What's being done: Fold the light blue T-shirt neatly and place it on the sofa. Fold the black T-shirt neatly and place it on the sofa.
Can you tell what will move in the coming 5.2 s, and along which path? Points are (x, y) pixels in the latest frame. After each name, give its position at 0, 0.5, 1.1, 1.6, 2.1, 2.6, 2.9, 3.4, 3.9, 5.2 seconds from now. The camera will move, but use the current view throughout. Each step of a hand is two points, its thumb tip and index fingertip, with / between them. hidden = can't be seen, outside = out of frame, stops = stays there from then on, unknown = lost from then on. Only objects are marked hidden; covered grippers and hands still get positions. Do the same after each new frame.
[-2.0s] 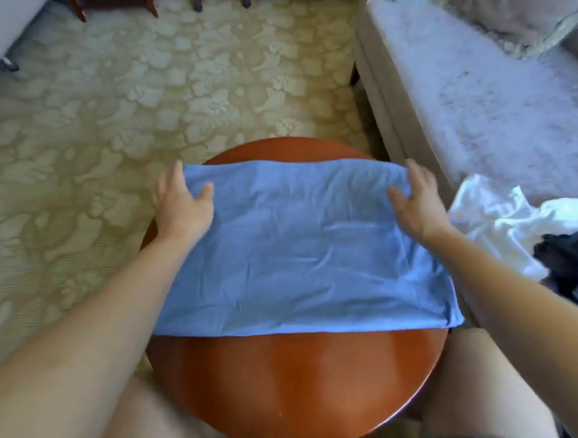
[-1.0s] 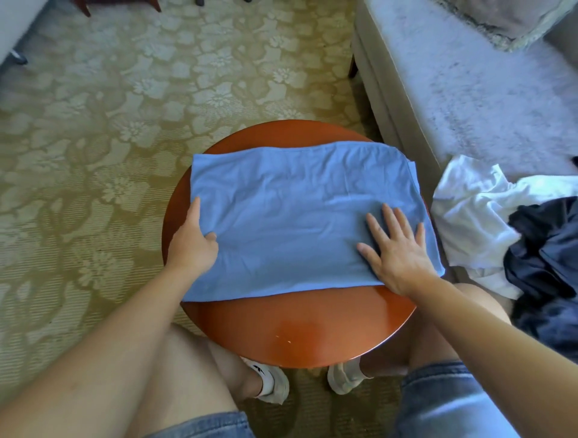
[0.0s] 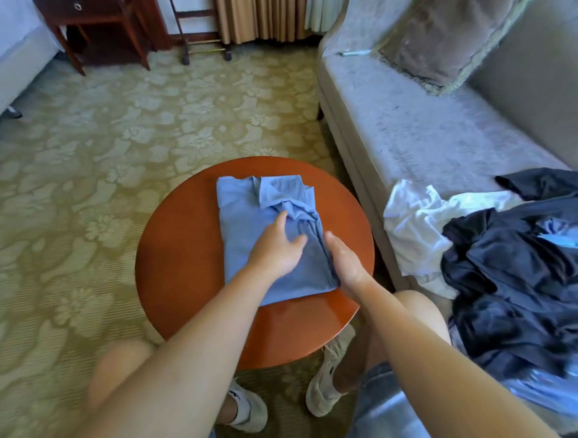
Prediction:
light blue T-shirt: (266, 230) (275, 247) (250, 249) (250, 262) (355, 270) outside outside outside stops
black T-shirt with white chest logo: (515, 284) (515, 284) (515, 284) (515, 284) (515, 284) (515, 284) (515, 284) (515, 284) (524, 291) (493, 279)
left hand: (308, 235)/(286, 208) (251, 271)/(238, 241) (186, 239)/(148, 220) (190, 269)/(178, 238) (289, 247)/(291, 214) outside outside (484, 271)/(474, 242) (425, 244)/(416, 223) (517, 279)/(509, 286)
right hand: (320, 231)/(312, 239) (275, 231)/(277, 223) (288, 225)/(310, 205) (303, 252)/(314, 210) (470, 300)/(455, 266) outside outside (563, 376)/(549, 354) (535, 281)/(567, 257) outside

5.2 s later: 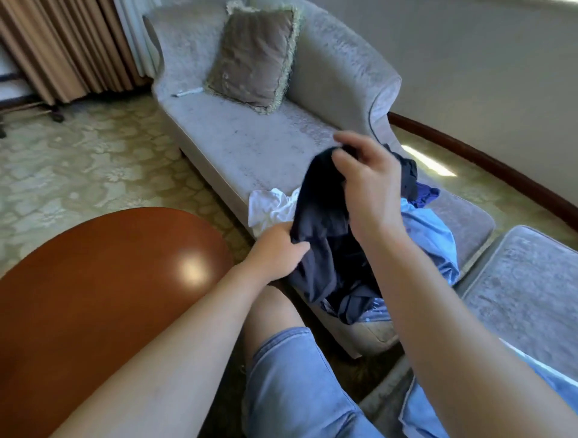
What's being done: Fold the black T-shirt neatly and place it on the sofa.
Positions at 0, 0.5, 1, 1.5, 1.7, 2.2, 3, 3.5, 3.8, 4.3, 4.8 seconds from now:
black T-shirt with white chest logo: (332, 244) outside outside outside (18, 302) (19, 346) (8, 333) outside outside (97, 341) (136, 324)
left hand: (304, 242)/(299, 250) outside outside outside (7, 282)/(13, 270) outside outside unknown
right hand: (335, 157)/(330, 136) outside (59, 100)/(33, 86) outside outside (3, 271)/outside (76, 179)/(90, 191) outside unknown

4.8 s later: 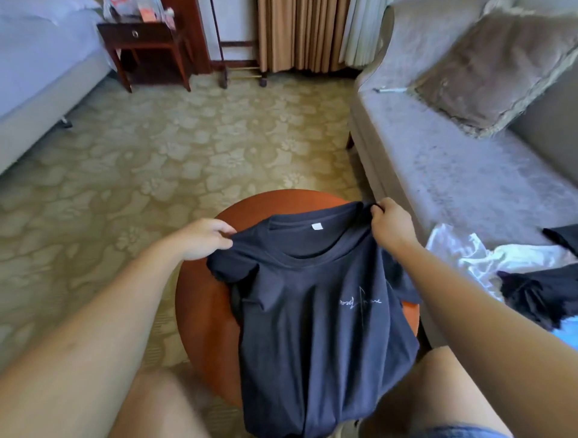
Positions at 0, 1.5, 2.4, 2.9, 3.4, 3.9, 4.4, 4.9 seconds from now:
black T-shirt with white chest logo: (318, 316) (334, 415) (311, 321) (320, 312) (319, 310) (319, 309) (320, 311) (307, 314)
left hand: (233, 241)/(239, 234) (122, 222)/(147, 199) (269, 255)/(250, 235) (239, 248)/(222, 230) (236, 232)/(241, 226) (231, 221)/(255, 224) (256, 247)/(256, 250) (164, 243)/(150, 233)
right hand: (376, 208)/(376, 217) (550, 209)/(536, 243) (303, 266)/(321, 245) (314, 250)/(336, 232) (314, 250)/(335, 231) (313, 250)/(335, 232) (314, 249)/(335, 231) (303, 242)/(324, 226)

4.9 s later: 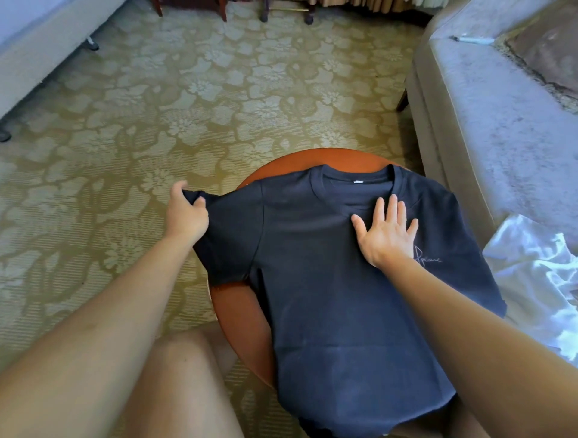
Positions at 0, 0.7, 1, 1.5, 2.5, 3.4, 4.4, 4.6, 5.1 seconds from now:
black T-shirt with white chest logo: (352, 298) (349, 295) (347, 297) (330, 291) (323, 291) (334, 291) (333, 297) (330, 298) (342, 288)
left hand: (198, 194)/(184, 180) (217, 215)/(193, 177) (272, 205)/(264, 142) (303, 244)/(279, 212) (302, 236)/(272, 208) (311, 238)/(281, 212) (290, 252)/(261, 217) (295, 258)/(265, 227) (313, 219)/(284, 192)
right hand: (357, 215)/(383, 199) (324, 248)/(341, 219) (318, 251)/(337, 223) (358, 256)/(373, 236) (480, 254)/(504, 246) (478, 245)/(477, 221) (395, 250)/(395, 214) (377, 280)/(401, 253) (399, 232)/(424, 213)

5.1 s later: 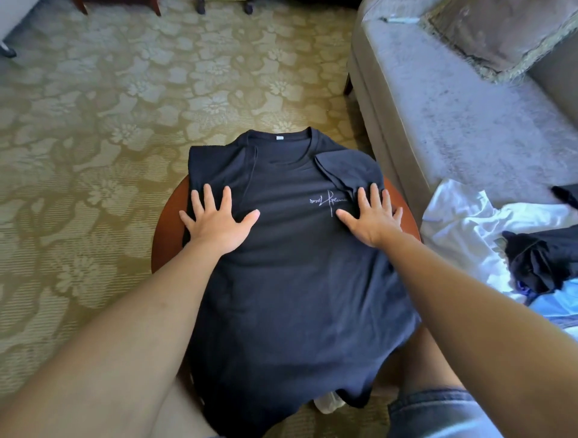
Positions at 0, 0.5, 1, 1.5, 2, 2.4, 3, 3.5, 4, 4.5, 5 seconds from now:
black T-shirt with white chest logo: (294, 271) (297, 282) (301, 288) (304, 292) (302, 286) (316, 264) (310, 243) (312, 241) (306, 250) (306, 246) (312, 257)
left hand: (255, 209)/(225, 186) (202, 294)/(169, 266) (207, 312)/(214, 298) (234, 320)/(248, 308) (232, 309)/(220, 294) (202, 238)/(191, 222) (239, 303)/(243, 273) (261, 292)/(259, 260) (280, 299)/(264, 254) (275, 273)/(262, 244) (185, 285)/(200, 277)
right hand: (340, 210)/(362, 188) (399, 294)/(419, 271) (410, 289)/(416, 265) (403, 304)/(411, 269) (411, 294)/(413, 259) (427, 213)/(452, 190) (274, 314)/(269, 307) (305, 295)/(299, 312) (356, 275)/(363, 300) (365, 259)/(367, 281) (318, 282)/(311, 294)

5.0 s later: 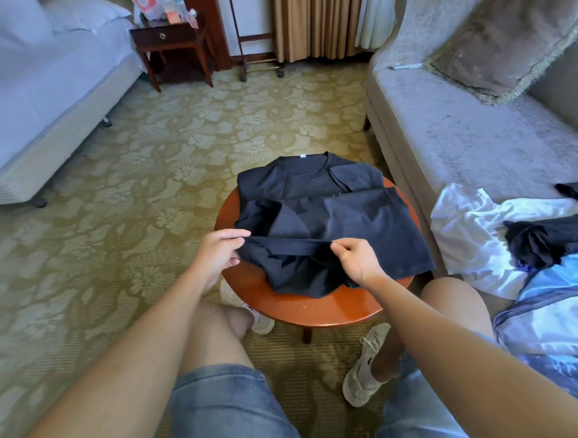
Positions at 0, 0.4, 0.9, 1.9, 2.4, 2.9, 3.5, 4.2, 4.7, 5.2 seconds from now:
black T-shirt with white chest logo: (325, 224) (319, 228) (321, 229) (335, 242) (321, 284) (325, 294) (327, 250) (328, 270) (321, 222) (312, 216)
left hand: (240, 242)/(250, 235) (218, 253)/(216, 258) (229, 264)/(226, 256) (231, 222)/(228, 214) (213, 348)/(222, 345) (213, 367)/(218, 359) (174, 251)/(168, 241) (203, 311)/(202, 303) (201, 167)/(197, 167) (230, 162)/(212, 159)
right hand: (332, 246)/(327, 254) (398, 260)/(416, 246) (415, 256)/(430, 247) (460, 243)/(467, 242) (475, 288)/(459, 295) (477, 302)/(475, 305) (493, 224)/(488, 223) (477, 262)/(475, 271) (434, 155)/(430, 165) (373, 156)/(383, 147)

